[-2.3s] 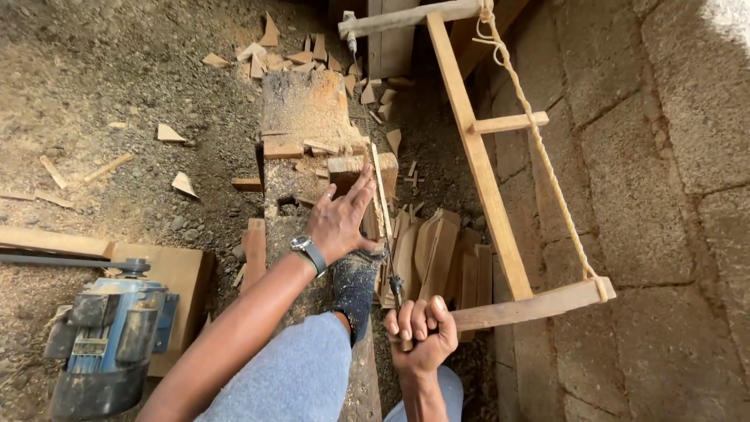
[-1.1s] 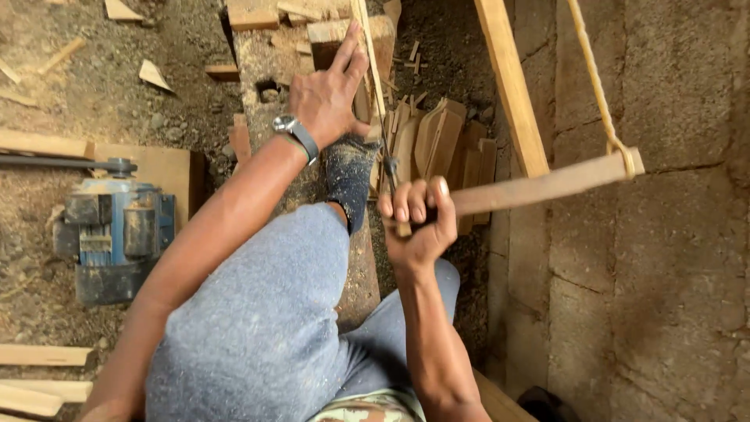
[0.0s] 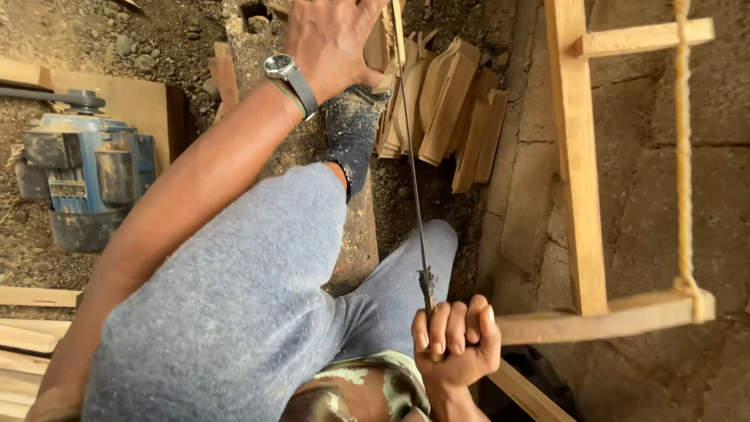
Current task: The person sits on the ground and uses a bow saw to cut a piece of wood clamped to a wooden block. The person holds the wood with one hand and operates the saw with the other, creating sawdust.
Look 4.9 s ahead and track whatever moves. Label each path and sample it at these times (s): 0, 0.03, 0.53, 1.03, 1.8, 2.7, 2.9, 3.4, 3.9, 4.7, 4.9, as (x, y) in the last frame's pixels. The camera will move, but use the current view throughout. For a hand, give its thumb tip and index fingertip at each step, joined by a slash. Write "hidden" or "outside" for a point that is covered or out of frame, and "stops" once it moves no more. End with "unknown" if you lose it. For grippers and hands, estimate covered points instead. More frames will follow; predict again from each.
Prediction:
wooden bow saw: (577, 147) (569, 133) (585, 116) outside outside (595, 51) (586, 143) (583, 66) (564, 79) outside outside
right hand: (482, 301)/(471, 334) (477, 283)/(468, 320) (482, 234)/(468, 273) (462, 129)/(451, 160) (468, 95)/(457, 136) (471, 159)/(449, 210) (479, 301)/(471, 334) (470, 170)/(449, 218) (462, 204)/(450, 255) (455, 148)/(447, 180) (461, 129)/(451, 170)

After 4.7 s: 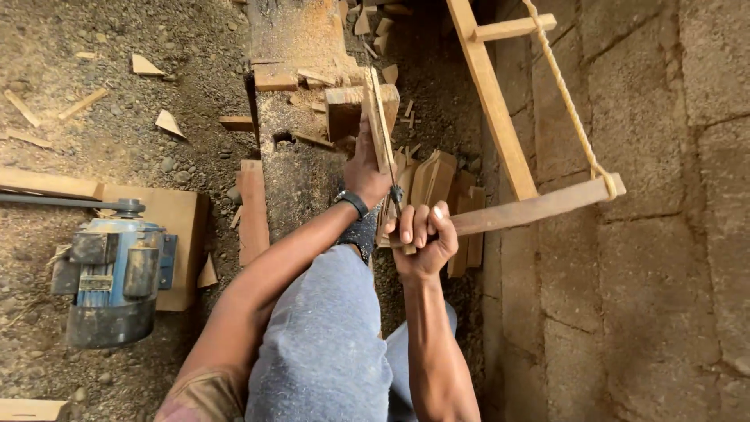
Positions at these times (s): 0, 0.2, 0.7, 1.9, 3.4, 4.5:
wooden bow saw: (492, 94) (495, 97) (515, 178) (498, 158) (563, 200) (519, 190)
left hand: (393, 165)/(362, 120) (385, 157)/(364, 112) (389, 150)/(366, 108) (393, 147)/(376, 118) (392, 145)/(376, 109) (399, 152)/(364, 105)
right hand: (437, 214)/(434, 238) (438, 198)/(435, 227) (452, 265)/(449, 310) (455, 223)/(447, 259) (490, 351)/(480, 389) (462, 284)/(456, 338)

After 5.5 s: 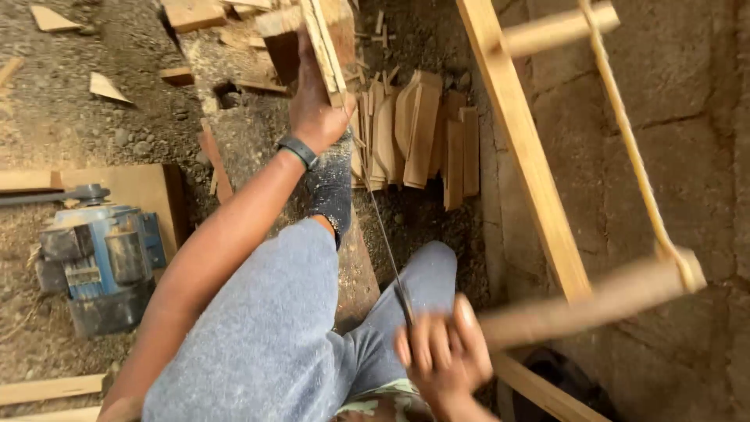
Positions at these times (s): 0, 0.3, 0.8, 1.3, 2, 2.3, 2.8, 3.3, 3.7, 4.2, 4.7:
wooden bow saw: (520, 141) (510, 80) (503, 104) (439, 34) (451, 78) (466, 88) (435, 69) (501, 154) (450, 75) (456, 83) (524, 162)
left hand: (349, 78)/(300, 17) (352, 85)/(299, 27) (340, 91)/(297, 26) (348, 90)/(291, 26) (351, 90)/(300, 28) (359, 82)/(301, 29) (356, 86)/(309, 33) (365, 77)/(317, 36) (357, 72)/(303, 25) (361, 85)/(307, 31) (354, 81)/(303, 25)
right hand: (457, 292)/(454, 329) (404, 174)/(403, 213) (425, 217)/(425, 270) (373, 191)/(380, 213) (398, 204)/(400, 243) (394, 196)/(401, 233) (397, 160)/(394, 203) (448, 370)/(441, 400) (386, 162)/(394, 202) (408, 206)/(403, 243) (461, 362)/(452, 389)

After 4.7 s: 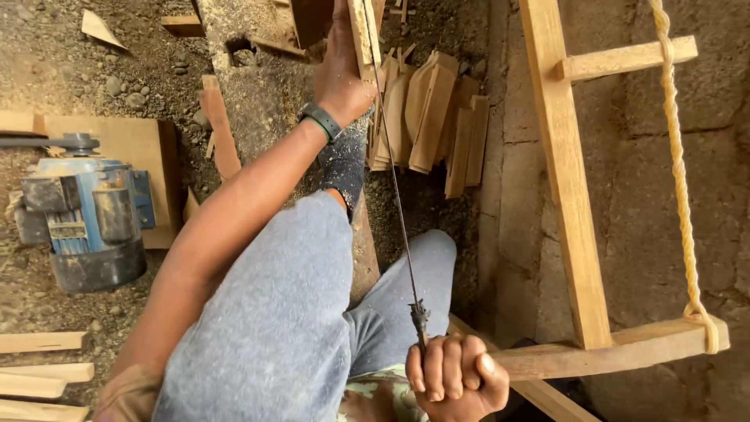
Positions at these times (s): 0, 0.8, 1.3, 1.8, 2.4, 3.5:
wooden bow saw: (565, 164) (548, 143) (551, 160) (533, 68) (523, 57) (568, 63)
left hand: (381, 65)/outside (385, 65)/outside (387, 59)/(346, 4) (378, 67)/outside (385, 71)/(346, 11) outside
right hand: (481, 356)/(469, 381) (462, 315)/(451, 330) (475, 328)/(462, 356) (437, 173)/(434, 209) (437, 145)/(425, 184) (447, 151)/(441, 189)

